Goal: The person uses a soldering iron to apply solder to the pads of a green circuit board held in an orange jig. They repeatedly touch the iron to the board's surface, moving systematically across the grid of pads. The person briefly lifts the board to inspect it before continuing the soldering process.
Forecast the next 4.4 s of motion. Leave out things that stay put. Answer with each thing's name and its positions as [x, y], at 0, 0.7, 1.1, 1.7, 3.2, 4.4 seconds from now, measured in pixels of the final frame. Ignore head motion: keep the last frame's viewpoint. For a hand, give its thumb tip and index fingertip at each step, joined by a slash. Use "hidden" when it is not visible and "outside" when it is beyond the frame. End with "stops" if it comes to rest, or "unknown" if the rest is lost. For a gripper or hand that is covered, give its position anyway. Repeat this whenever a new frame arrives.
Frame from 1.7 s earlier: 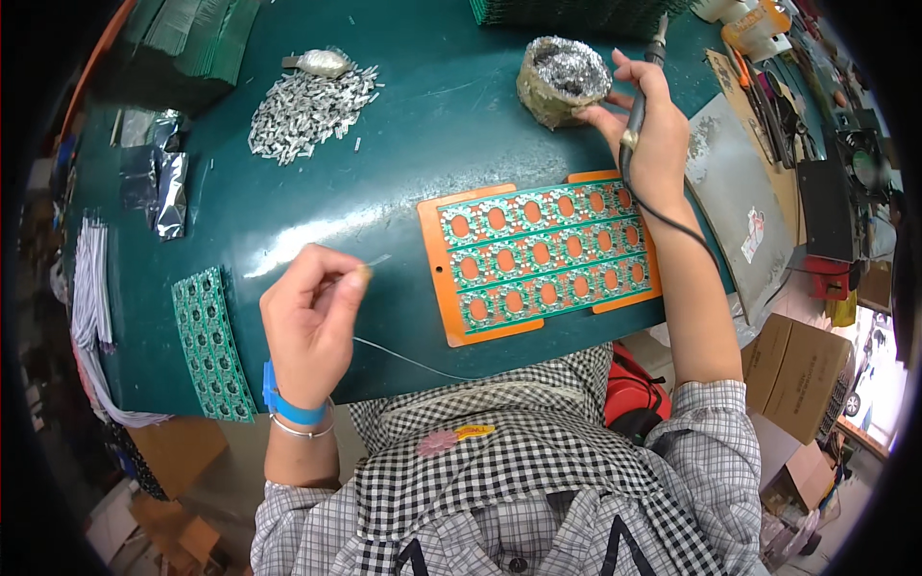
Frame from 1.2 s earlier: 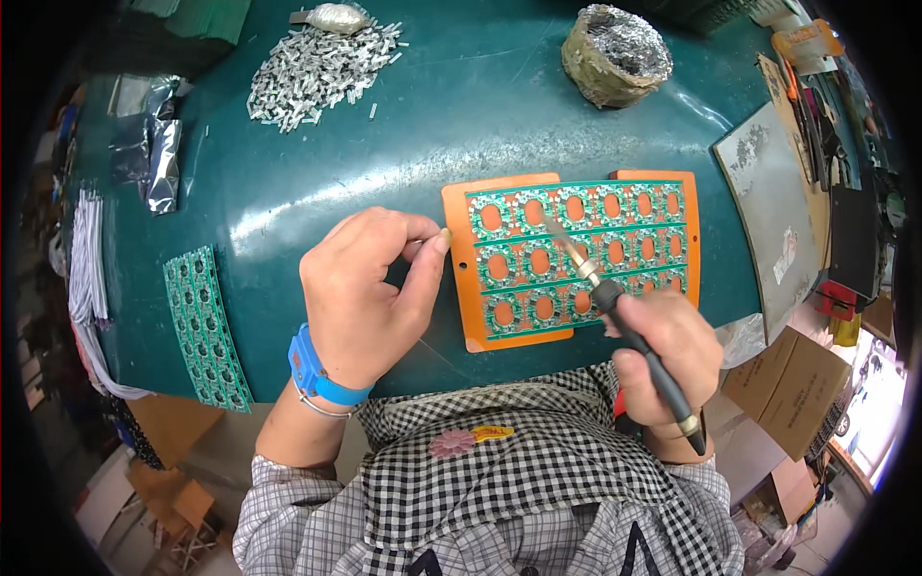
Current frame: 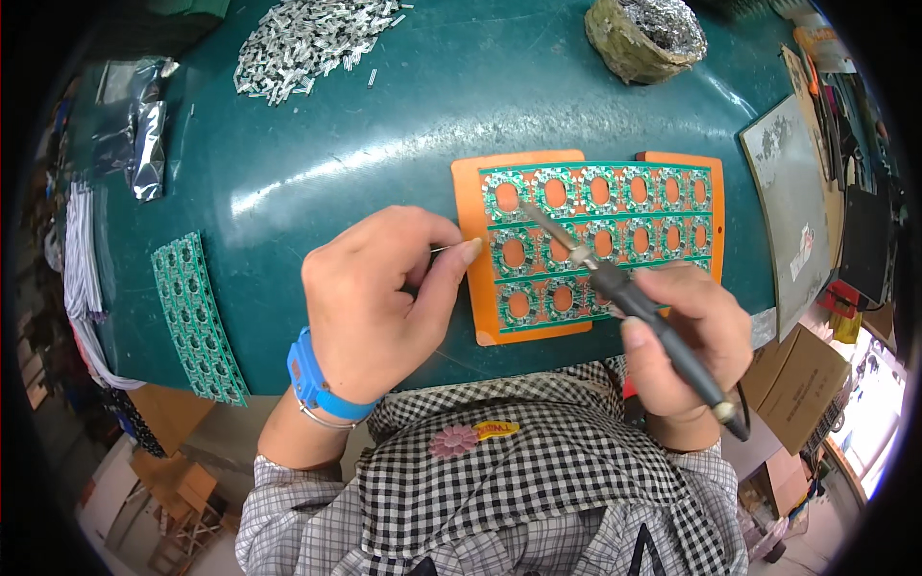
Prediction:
black soldering iron: [634, 302] [626, 290] [650, 292] [635, 307] [687, 285] [702, 275]
thin solder wire: [447, 248] [498, 199] [502, 220] [530, 221] [565, 210] [592, 183]
left hand: [449, 242]/[451, 235] [481, 201]/[480, 195] [481, 222]/[484, 217] [506, 219]/[517, 213] [542, 213]/[556, 200] [576, 189]/[577, 182]
right hand: [623, 323]/[641, 275] [611, 302]/[629, 261] [645, 316]/[664, 272] [630, 316]/[645, 278] [685, 305]/[700, 265] [692, 284]/[706, 244]

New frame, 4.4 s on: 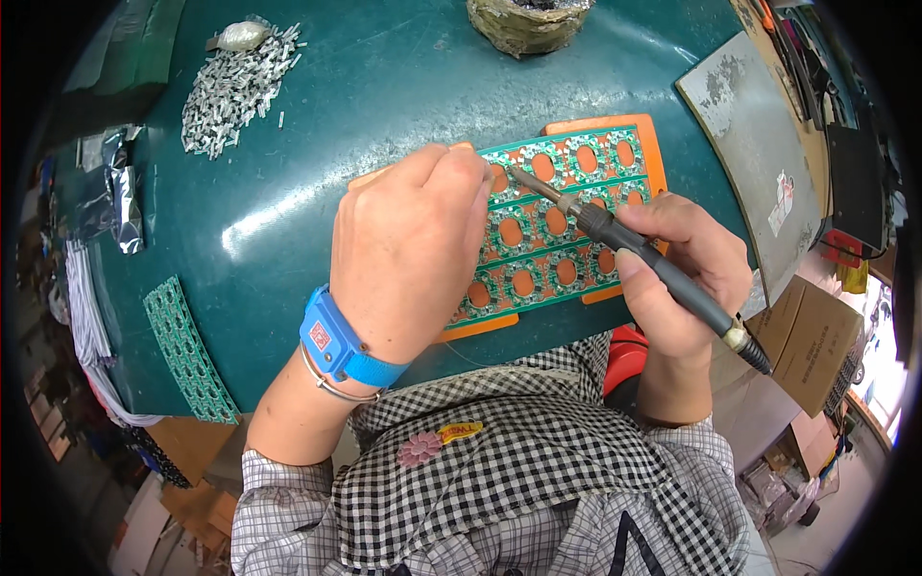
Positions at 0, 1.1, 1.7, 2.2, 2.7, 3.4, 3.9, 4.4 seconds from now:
black soldering iron: [631, 248] [646, 258] [640, 254] [648, 247] [675, 239] [691, 249] [686, 253] [708, 234]
thin solder wire: [490, 173] [512, 183] [484, 190] [491, 197] [538, 168] [554, 182] [568, 174] [582, 158]
left hand: [474, 183]/[472, 176] [497, 194]/[496, 188] [464, 201]/[461, 195] [472, 204]/[472, 201] [524, 178]/[523, 171] [539, 186]/[542, 180] [547, 182]/[548, 179] [556, 162]/[556, 157]
right hand: [622, 260]/[629, 213] [642, 273]/[647, 230] [635, 273]/[645, 221] [643, 264]/[651, 214] [672, 245]/[673, 209] [687, 257]/[693, 215] [680, 264]/[684, 222] [707, 241]/[706, 206]

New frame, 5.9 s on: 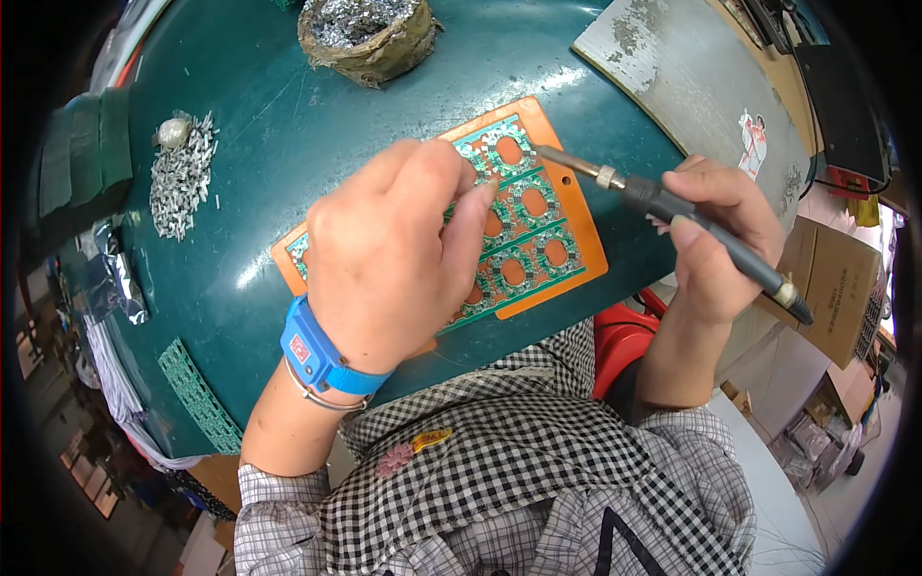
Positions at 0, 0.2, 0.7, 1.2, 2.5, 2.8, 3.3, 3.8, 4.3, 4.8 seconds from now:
black soldering iron: [673, 210] [670, 202] [660, 197] [688, 144] [669, 255] [672, 264] [653, 281] [667, 279] [626, 280] [643, 283]
thin solder wire: [487, 179] [496, 147] [506, 141] [451, 194] [528, 204] [535, 211] [510, 224] [481, 262] [482, 225] [472, 269]
left hand: [462, 187]/[458, 185] [483, 156]/[476, 152] [486, 153]/[480, 149] [439, 194]/[425, 200] [505, 219]/[506, 209] [509, 229]/[509, 223] [490, 240]/[490, 231] [465, 265]/[464, 264] [467, 235]/[464, 232] [446, 274]/[451, 270]
right hand: [674, 228]/[668, 181] [670, 214]/[660, 168] [655, 210]/[646, 164] [697, 160]/[696, 107] [670, 277]/[670, 229] [676, 287]/[677, 238] [650, 298]/[651, 256] [669, 305]/[674, 255] [628, 300]/[627, 253] [642, 310]/[646, 257]

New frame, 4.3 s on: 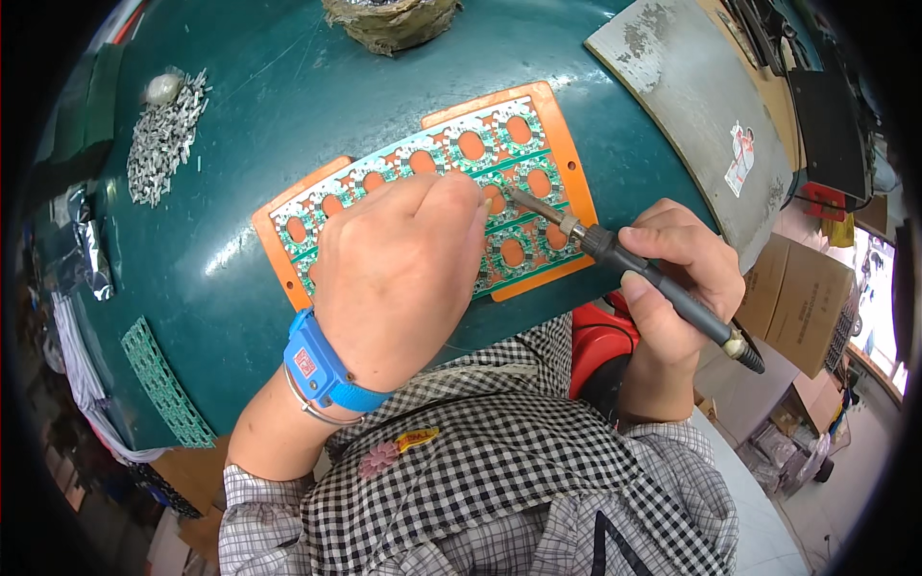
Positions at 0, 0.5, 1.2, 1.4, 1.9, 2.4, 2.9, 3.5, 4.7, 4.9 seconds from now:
black soldering iron: [628, 265] [646, 268] [605, 291] [626, 280] [586, 284] [605, 291] [562, 298] [550, 306] [512, 321] [515, 323]
thin solder wire: [487, 200] [474, 245] [482, 230] [437, 252] [441, 222] [411, 256] [426, 243] [387, 255] [389, 263] [384, 279]
left hand: [471, 211]/[468, 206] [445, 249]/[452, 244] [454, 239]/[458, 231] [422, 251]/[416, 254] [423, 230]/[422, 226] [395, 265]/[394, 260] [408, 250]/[413, 243] [368, 259]/[367, 261] [372, 268]/[374, 260] [365, 283]/[366, 279]
right hand: [629, 286]/[631, 239] [644, 295]/[650, 243] [606, 305]/[610, 263] [629, 306]/[640, 254] [582, 299]/[585, 255] [603, 311]/[611, 263] [563, 318]/[562, 277] [549, 325]/[557, 280] [512, 336]/[511, 299] [517, 338]/[518, 298]

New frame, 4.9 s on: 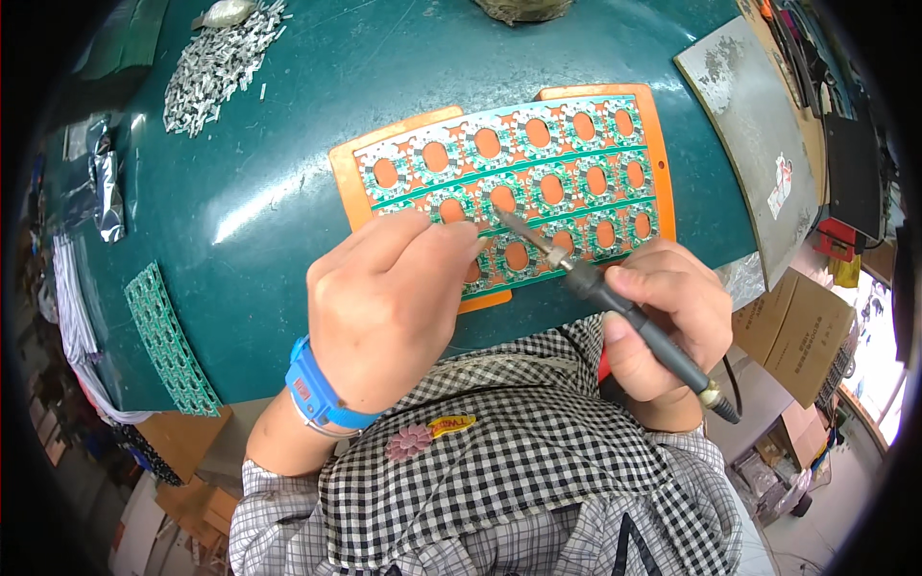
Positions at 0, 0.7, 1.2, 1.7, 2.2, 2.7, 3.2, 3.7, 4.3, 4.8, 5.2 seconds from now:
black soldering iron: [612, 300] [587, 291] [592, 293] [612, 298] [561, 310] [605, 296] [700, 56] [539, 310] [533, 319] [514, 323] [502, 336]
thin solder wire: [481, 240] [453, 219] [460, 228] [446, 267] [430, 240] [417, 268] [369, 246] [397, 238] [414, 243] [387, 247] [399, 255]
left hand: [455, 242]/[464, 237] [433, 225]/[436, 224] [437, 233]/[445, 228] [413, 273]/[421, 264] [409, 244]/[413, 238] [388, 274]/[390, 261] [349, 252]/[345, 246] [381, 247]/[381, 239] [392, 252]/[394, 241] [371, 252]/[371, 240] [378, 258]/[379, 247]
right hand: [609, 315]/[622, 275] [583, 309]/[595, 268] [584, 308]/[598, 268] [605, 321]/[621, 275] [559, 325]/[568, 285] [605, 319]/[621, 268] [660, 31]/outside [535, 330]/[545, 288] [530, 331]/[538, 291] [513, 335]/[513, 297] [501, 344]/[501, 312]

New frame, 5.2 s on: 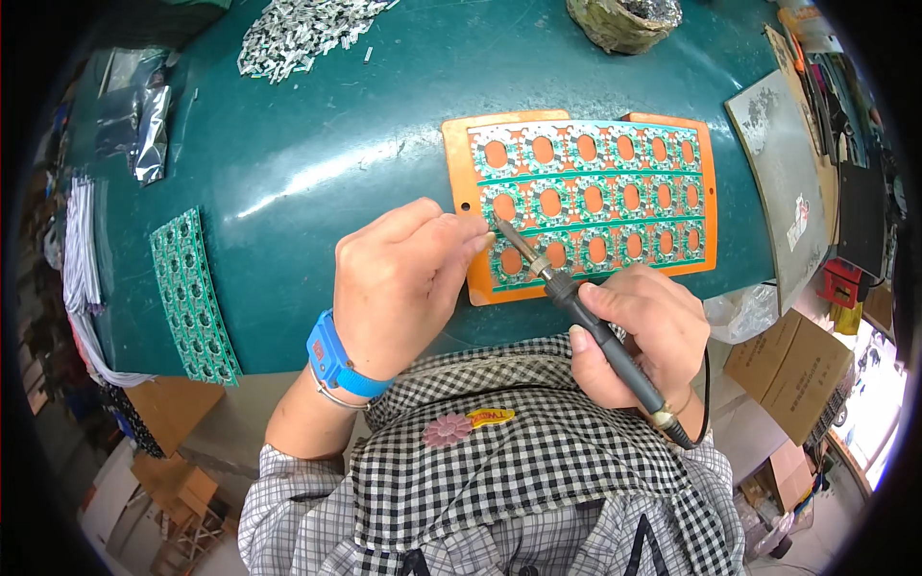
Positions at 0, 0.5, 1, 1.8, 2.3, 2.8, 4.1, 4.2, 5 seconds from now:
black soldering iron: [585, 315] [603, 355] [591, 359] [623, 344] [612, 342] [612, 349] [657, 335] [654, 332] [670, 335]
thin solder wire: [490, 233] [474, 283] [482, 282] [493, 279] [506, 268] [518, 272] [546, 265] [549, 264] [575, 270]
left hand: [466, 234]/[473, 222] [456, 280]/[458, 278] [464, 283]/[468, 282] [478, 280]/[476, 283] [489, 268]/[489, 269] [497, 270]/[504, 267] [527, 266]/[524, 268] [530, 264]/[531, 266] [551, 271]/[561, 266]
right hand: [579, 325]/[592, 292] [598, 364]/[610, 333] [581, 364]/[594, 337] [618, 357]/[634, 324] [607, 352]/[618, 321] [606, 357]/[619, 327] [652, 348]/[666, 316] [648, 348]/[662, 315] [664, 354]/[680, 320]

